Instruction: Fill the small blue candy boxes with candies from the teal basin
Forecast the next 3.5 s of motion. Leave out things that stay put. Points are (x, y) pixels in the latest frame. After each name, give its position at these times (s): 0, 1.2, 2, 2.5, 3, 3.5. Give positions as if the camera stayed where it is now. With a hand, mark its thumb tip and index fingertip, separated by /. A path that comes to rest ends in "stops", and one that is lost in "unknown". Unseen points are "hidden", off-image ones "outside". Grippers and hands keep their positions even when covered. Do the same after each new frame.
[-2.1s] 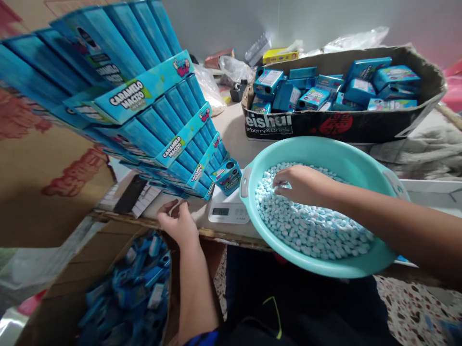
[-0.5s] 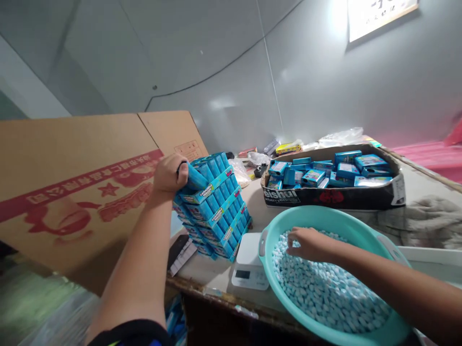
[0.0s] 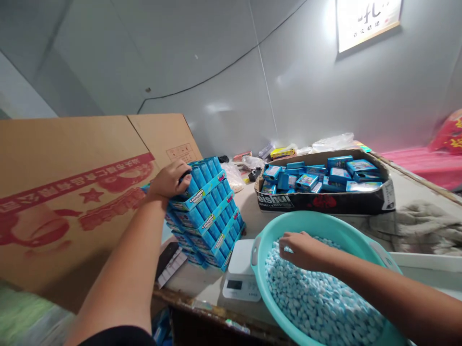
small blue candy box: hidden (276, 166) (275, 213) (282, 221) stops
left hand: (189, 176)/(190, 173) (276, 173)/(274, 162) (273, 210)/(267, 205) (279, 218)/(276, 208) (283, 222)/(276, 211) (285, 222)/(276, 214)
right hand: (282, 253)/(283, 257) (288, 292)/(283, 285) (306, 249)/(308, 242) (317, 310)/(301, 258) (293, 263)/(290, 233) (287, 309)/(287, 264)

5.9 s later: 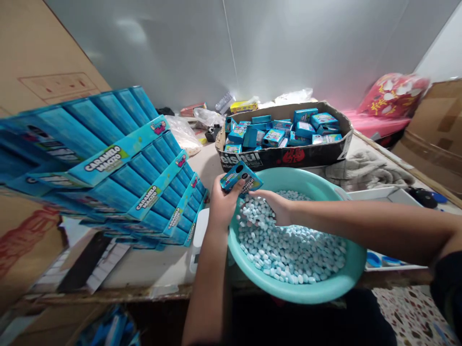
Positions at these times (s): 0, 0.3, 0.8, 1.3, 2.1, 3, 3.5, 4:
small blue candy box: (242, 180) (239, 181) (258, 194) (257, 196) (252, 190) (250, 192) (249, 188) (242, 185)
handful of pale blue candies: (258, 211) (263, 193) (276, 171) (272, 178) hidden hidden hidden hidden
left hand: (243, 179)/(233, 175) (246, 180)/(235, 176) (266, 197)/(256, 188) (267, 202)/(260, 188) (261, 195)/(250, 185) (261, 197)/(250, 186) (255, 189)/(243, 181) (246, 182)/(233, 178)
right hand: (247, 193)/(239, 207) (255, 174)/(246, 184) (276, 145)/(268, 158) (266, 155)/(262, 169) (261, 164)/(256, 165) (251, 183)/(250, 178) (259, 169)/(256, 171) unknown

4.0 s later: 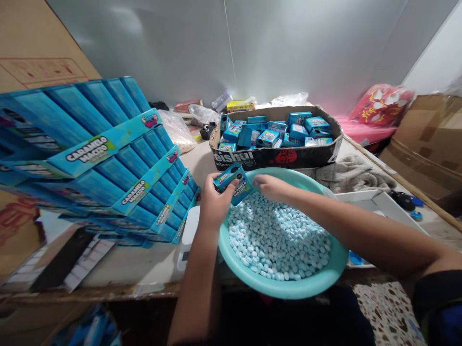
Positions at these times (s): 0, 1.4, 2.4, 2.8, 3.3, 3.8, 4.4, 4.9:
small blue candy box: (234, 184) (242, 191) (245, 194) (246, 196) (242, 188) (242, 189) (241, 190) (238, 186)
handful of pale blue candies: hidden (251, 226) (260, 181) (261, 185) (253, 180) (254, 182) hidden hidden
left hand: (237, 181)/(225, 176) (247, 191)/(238, 182) unknown

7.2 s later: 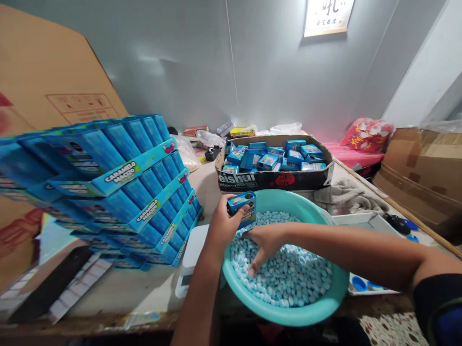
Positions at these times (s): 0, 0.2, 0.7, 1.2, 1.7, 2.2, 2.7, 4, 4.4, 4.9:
small blue candy box: (243, 209) (242, 210) (244, 209) (252, 217) (251, 219) (246, 209) (244, 209) (245, 206) stops
handful of pale blue candies: hidden hidden (253, 239) (270, 202) (265, 208) (256, 202) hidden hidden hidden hidden
left hand: (247, 205)/(237, 198) (247, 206)/(237, 201) (248, 208)/(239, 201) (259, 223)/(254, 213) (262, 225)/(256, 213) (255, 215)/(247, 203) (255, 215)/(247, 203) (252, 211)/(242, 201) stops

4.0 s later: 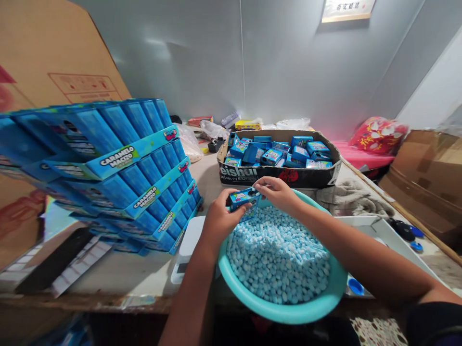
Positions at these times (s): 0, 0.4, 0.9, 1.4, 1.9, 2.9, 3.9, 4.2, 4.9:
small blue candy box: (244, 200) (244, 200) (245, 199) (248, 203) (246, 202) (242, 201) (202, 228) stops
left hand: (251, 205)/(242, 195) (252, 206)/(244, 196) (252, 205)/(243, 196) (252, 209)/(245, 199) (252, 207)/(244, 197) (240, 193)/(233, 188) (150, 265)/(134, 269) (143, 265)/(131, 270) (145, 265)/(137, 269)
right hand: (253, 187)/(253, 191) (253, 193)/(252, 193) (258, 187)/(257, 191) (252, 189)/(252, 191) (254, 187)/(254, 189) (262, 239)/(257, 225) unknown

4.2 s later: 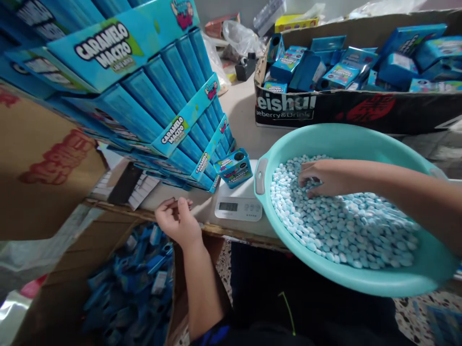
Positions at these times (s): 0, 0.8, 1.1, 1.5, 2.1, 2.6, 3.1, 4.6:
left hand: (182, 198)/(172, 201) (184, 199)/(177, 200) (188, 198)/(184, 199) (184, 200)/(182, 201) (181, 201)/(183, 200) (185, 199)/(186, 199) (184, 199)/(187, 198) (185, 200)/(183, 200)
right hand: (295, 180)/(299, 179) (313, 187)/(313, 191) (285, 169)/(285, 170) (239, 157)/(228, 152) (265, 151)/(271, 154) (294, 198)/(290, 196) (294, 184)/(293, 190) (297, 197)/(289, 184)

